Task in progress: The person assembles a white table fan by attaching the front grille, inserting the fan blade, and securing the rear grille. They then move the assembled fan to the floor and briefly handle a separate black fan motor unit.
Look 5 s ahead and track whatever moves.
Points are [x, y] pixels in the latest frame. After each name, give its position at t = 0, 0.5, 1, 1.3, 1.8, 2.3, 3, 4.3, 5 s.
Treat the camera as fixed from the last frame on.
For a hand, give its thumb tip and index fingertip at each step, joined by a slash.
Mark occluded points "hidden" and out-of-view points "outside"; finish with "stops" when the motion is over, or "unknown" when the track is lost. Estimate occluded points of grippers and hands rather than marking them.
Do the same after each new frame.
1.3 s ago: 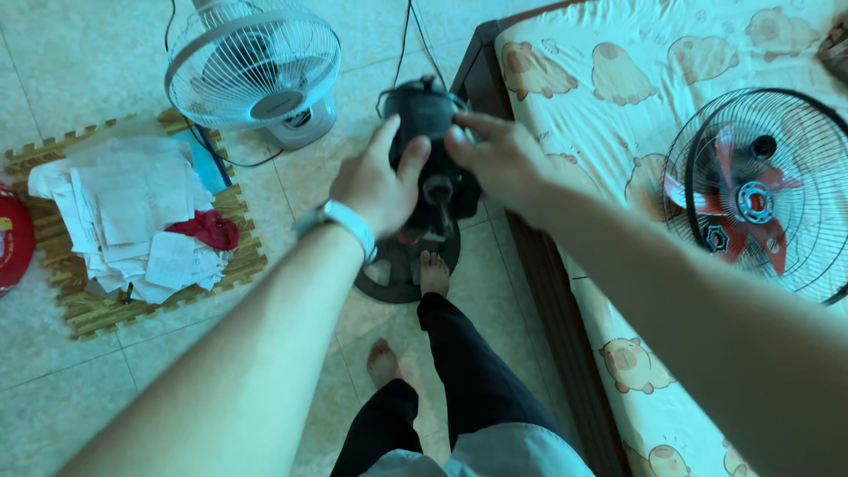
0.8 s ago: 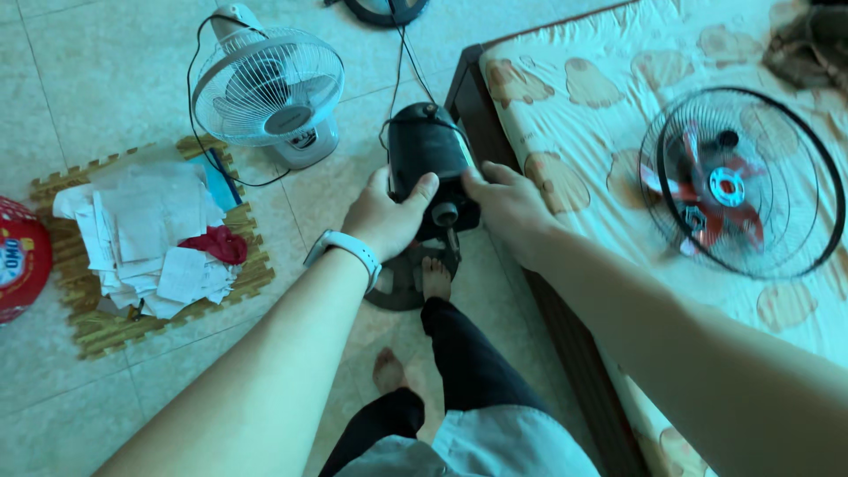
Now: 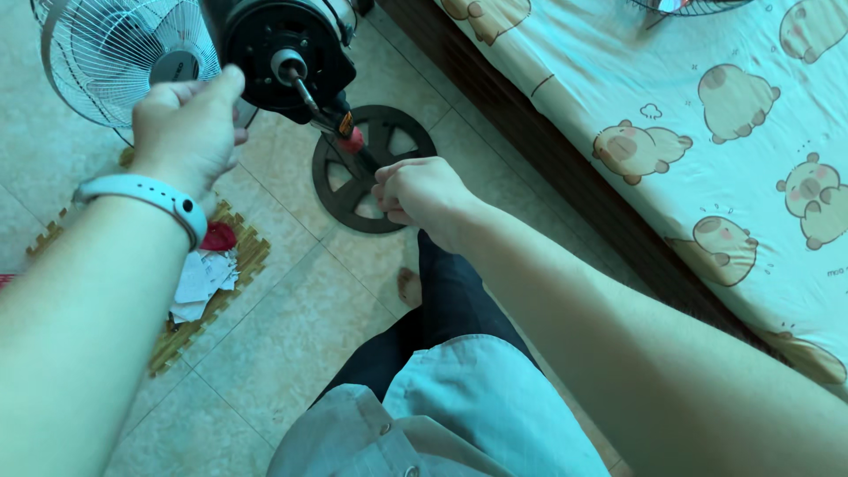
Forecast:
black fan motor on stand: [285, 46] [342, 68] [379, 54] [346, 46] [338, 55] [305, 21] outside stops
black wire fan grille: [696, 4] [696, 4] [696, 4] [696, 4] [696, 4] [696, 4] [696, 4] outside outside
black plastic locking ring nut: [600, 14] [600, 14] [600, 14] [600, 14] [600, 14] [600, 14] [600, 14] [600, 14] [764, 71]
left hand: [239, 74]/[222, 94] [298, 19]/[214, 28] [327, 27]/[305, 48] [300, 46]/[274, 32] [303, 29]/[294, 64] [303, 22]/[292, 51] [535, 5]/[511, 23] [578, 26]/outside outside
right hand: [387, 192]/[375, 178] [367, 155]/[369, 140] [321, 143]/[315, 137] [296, 160]/[286, 157] [325, 137]/[318, 157] [334, 121]/[330, 138] [627, 76]/[610, 99] [724, 101]/[726, 101] outside

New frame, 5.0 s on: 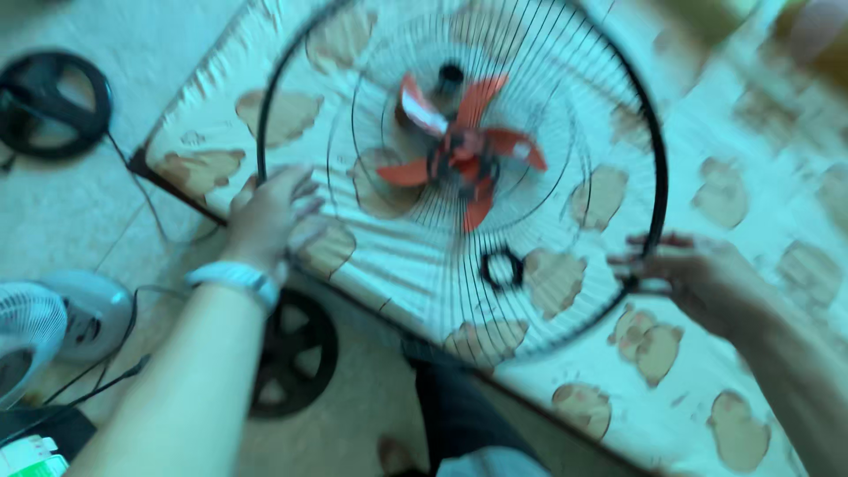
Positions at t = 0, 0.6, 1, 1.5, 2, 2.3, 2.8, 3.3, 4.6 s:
black wire fan grille: [461, 170] outside outside outside outside outside outside outside outside
black plastic locking ring nut: [501, 269] hidden hidden hidden hidden hidden hidden outside outside
left hand: [303, 165]/[305, 166] [411, 414]/[418, 374] outside [728, 429]/[616, 334] [629, 303]/[574, 295] [763, 397]/[627, 415] outside [755, 287]/[643, 288] [659, 272]/[579, 274]
right hand: [643, 261]/[630, 243] outside outside/[827, 316] outside/[766, 363] outside/[726, 365] outside/[724, 407] outside/[817, 333] outside/[742, 326] [518, 475]/[662, 291]

